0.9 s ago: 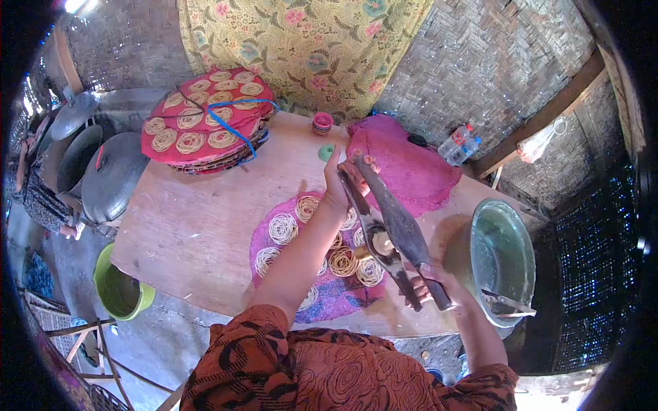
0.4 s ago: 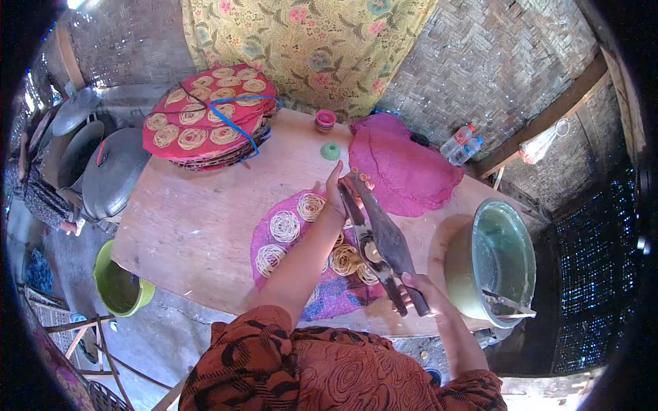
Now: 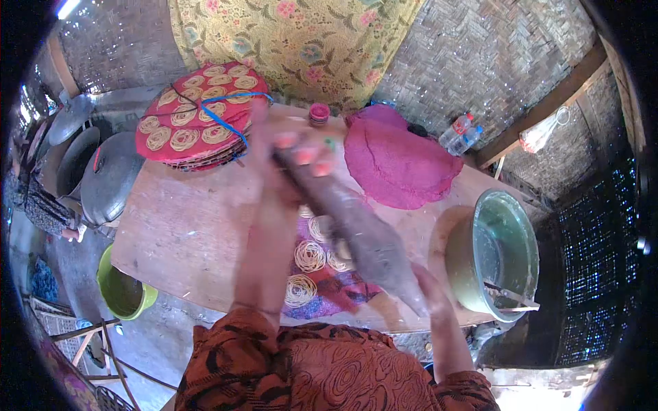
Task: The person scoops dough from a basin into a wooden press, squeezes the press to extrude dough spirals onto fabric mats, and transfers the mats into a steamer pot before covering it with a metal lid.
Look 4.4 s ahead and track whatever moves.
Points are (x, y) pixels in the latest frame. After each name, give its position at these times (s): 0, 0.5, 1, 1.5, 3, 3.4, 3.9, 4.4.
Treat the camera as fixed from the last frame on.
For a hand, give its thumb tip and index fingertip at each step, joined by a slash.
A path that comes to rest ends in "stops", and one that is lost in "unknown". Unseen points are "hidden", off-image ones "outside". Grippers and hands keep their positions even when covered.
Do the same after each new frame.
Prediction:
dark wooden dough press: (362, 238) (222, 331) (234, 331) (361, 266) (376, 273) (311, 262) (167, 273) (157, 255)
round pink fabric mat: (399, 162) (399, 162) (399, 162) (399, 162) (399, 162) (399, 162) (399, 162) (412, 142)
left hand: (253, 111)/(271, 146) (82, 247)/(113, 299) (103, 234)/(131, 289) (277, 141)/(340, 169) (318, 184)/(339, 198) (165, 164)/(183, 184) (62, 233)/(111, 245) (60, 221)/(82, 216)
right hand: (415, 265)/(393, 261) (357, 261)/(347, 254) (361, 262)/(353, 256) (416, 313)/(369, 310) (405, 311)/(397, 323) (412, 288)/(384, 290) (401, 198)/(402, 194) (434, 145)/(434, 142)

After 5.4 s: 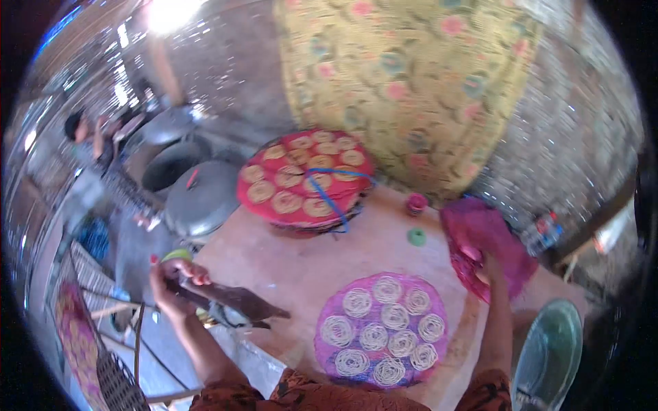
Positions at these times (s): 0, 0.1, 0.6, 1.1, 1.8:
dark wooden dough press: (231, 304) (230, 308) (240, 312) (236, 308) (250, 308)
round pink fabric mat: (488, 249) (486, 247) (497, 208) (507, 236) (509, 263)
left hand: (148, 262)/(183, 274) (144, 268)/(183, 285) (144, 269)/(173, 281) (143, 264)/(166, 273) (164, 254)/(192, 262)
right hand: (480, 262)/(481, 247) (480, 264)/(483, 247) (529, 232)/(530, 219) (537, 271)/(538, 274) (477, 251)/(483, 246)

